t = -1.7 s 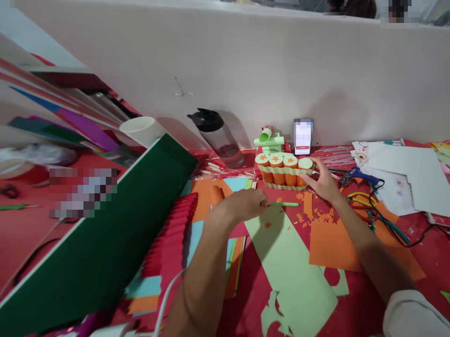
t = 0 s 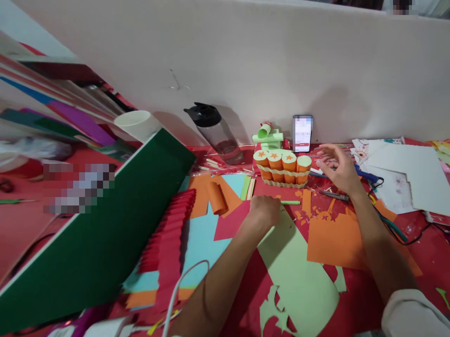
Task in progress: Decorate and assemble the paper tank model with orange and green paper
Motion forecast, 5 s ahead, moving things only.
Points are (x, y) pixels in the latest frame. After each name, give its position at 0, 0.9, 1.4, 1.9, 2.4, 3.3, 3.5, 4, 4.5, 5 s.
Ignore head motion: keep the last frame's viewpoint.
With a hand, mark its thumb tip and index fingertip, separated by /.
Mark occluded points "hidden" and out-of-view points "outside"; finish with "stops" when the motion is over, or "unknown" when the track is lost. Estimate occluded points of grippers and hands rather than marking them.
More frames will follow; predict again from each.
small orange paper star: hidden (292, 202) (297, 187) (297, 180) (296, 178) (301, 184) (298, 183) stops
left hand: (273, 217)/(275, 211) (288, 209)/(287, 212) (300, 185)/(294, 182) (298, 177)/(292, 177) (296, 178)/(294, 179) (301, 184)/(298, 187) (298, 179)/(295, 184) (297, 176)/(294, 184) (295, 180)/(293, 187) (293, 180)/(289, 186)
right hand: (317, 161)/(319, 149) (312, 186)/(307, 182) (297, 191)/(294, 177) (298, 182)/(297, 172) (297, 180)/(297, 177) (300, 187)/(306, 178) (297, 185)/(299, 181) (299, 180)/(299, 185) (298, 182)/(299, 187) (300, 179)/(302, 184)

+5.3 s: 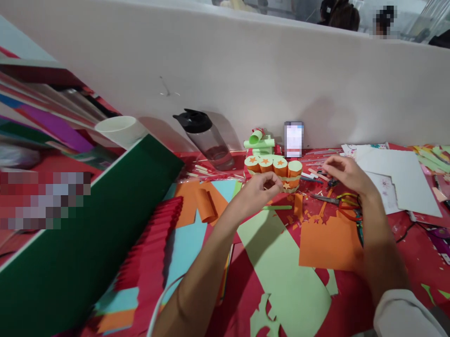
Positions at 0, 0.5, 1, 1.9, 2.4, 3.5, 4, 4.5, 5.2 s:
blue hot glue gun: (335, 180) (342, 177) (342, 167) (343, 161) (339, 166) (316, 181) stops
right hand: (323, 166)/(324, 172) (347, 180)/(352, 183) (349, 171)/(350, 174) (343, 183)/(337, 176) (332, 175)/(328, 175) (307, 189)/(323, 190) (309, 185)/(322, 186) (307, 189)/(327, 187) (309, 184)/(326, 188)

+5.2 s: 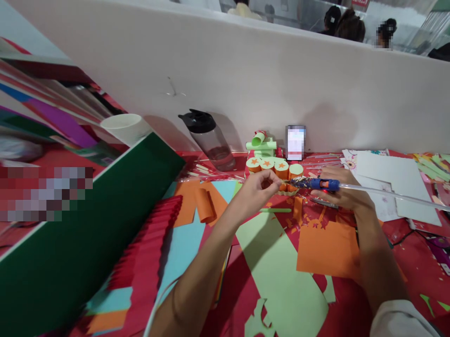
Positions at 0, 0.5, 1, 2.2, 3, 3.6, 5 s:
orange and green paper tank: (276, 170) (276, 170) (276, 170) (278, 173) (264, 180) (265, 179) (278, 174)
small orange paper star: (283, 183) (280, 182) (279, 181) (276, 181) (261, 189) (268, 192) hidden
blue hot glue gun: (318, 184) (330, 184) (358, 183) (342, 182) stops
left hand: (282, 182)/(276, 188) (279, 182)/(274, 187) (278, 181)/(273, 186) (277, 181)/(271, 185) (256, 189)/(251, 196) (261, 193)/(258, 199) (281, 198)/(290, 177)
right hand: (310, 189)/(327, 193) (319, 190)/(336, 191) (345, 195)/(342, 184) (295, 187)/(297, 162) (285, 194)/(272, 181) (281, 196)/(267, 184) (289, 186)/(285, 171)

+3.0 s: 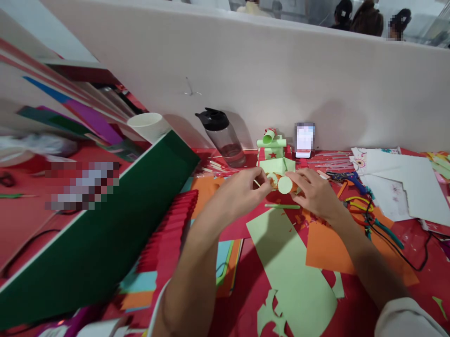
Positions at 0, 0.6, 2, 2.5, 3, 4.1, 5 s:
orange and green paper tank: (277, 176) (278, 175) (291, 170) (282, 171) (276, 183) (273, 191) (280, 185)
small orange paper star: (273, 184) (279, 188) hidden (302, 176) (302, 176) hidden hidden
left hand: (269, 184)/(263, 191) (273, 189)/(270, 194) (293, 194)/(300, 174) (260, 160)/(260, 152) unknown
right hand: (295, 190)/(283, 177) (291, 192)/(278, 180) (299, 183)/(295, 168) (301, 183)/(299, 170) (299, 195)/(292, 194) (298, 187)/(293, 178) (296, 189)/(294, 177)

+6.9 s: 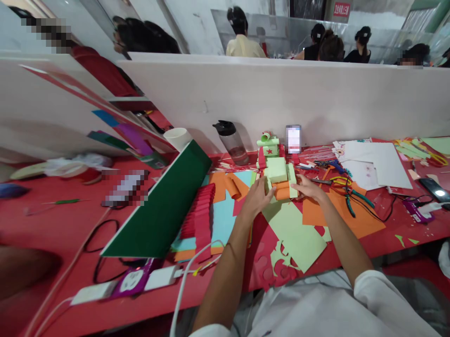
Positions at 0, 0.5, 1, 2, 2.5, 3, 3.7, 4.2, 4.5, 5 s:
light green pen-shaped craft knife: hidden hidden hidden (314, 184) (318, 194) (322, 203) (317, 209) (323, 204) stops
left hand: (274, 187)/(267, 178) (270, 185)/(268, 176) (260, 187)/(263, 181) (309, 191)/(309, 188) (305, 217)/(306, 214) (303, 217)/(305, 211) stops
right hand: (288, 184)/(292, 178) (300, 181)/(300, 177) (310, 201)/(304, 197) (310, 182)/(302, 185) unknown

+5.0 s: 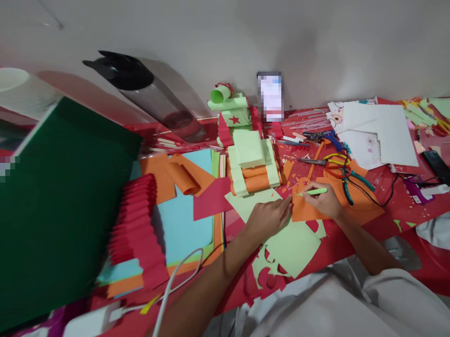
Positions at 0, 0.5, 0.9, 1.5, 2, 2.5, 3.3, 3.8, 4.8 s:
light green pen-shaped craft knife: (314, 192) (316, 189) (312, 192) (314, 188) (322, 184) (309, 191) (295, 196) (283, 198) (283, 198)
left hand: (289, 207)/(290, 198) (288, 207)/(291, 197) (290, 207)/(292, 199) (289, 206)/(291, 199) (284, 205)/(288, 196) (277, 204)/(282, 186) (282, 202)/(286, 199) (267, 198)/(266, 199) (325, 192)/(317, 175)
right hand: (303, 194)/(304, 196) (304, 192)/(304, 194) (303, 194)/(302, 195) (304, 189)/(303, 189) (309, 186)/(312, 189) (305, 190)/(302, 191) (292, 201)/(291, 194) (309, 187)/(307, 181) (342, 176)/(331, 162)

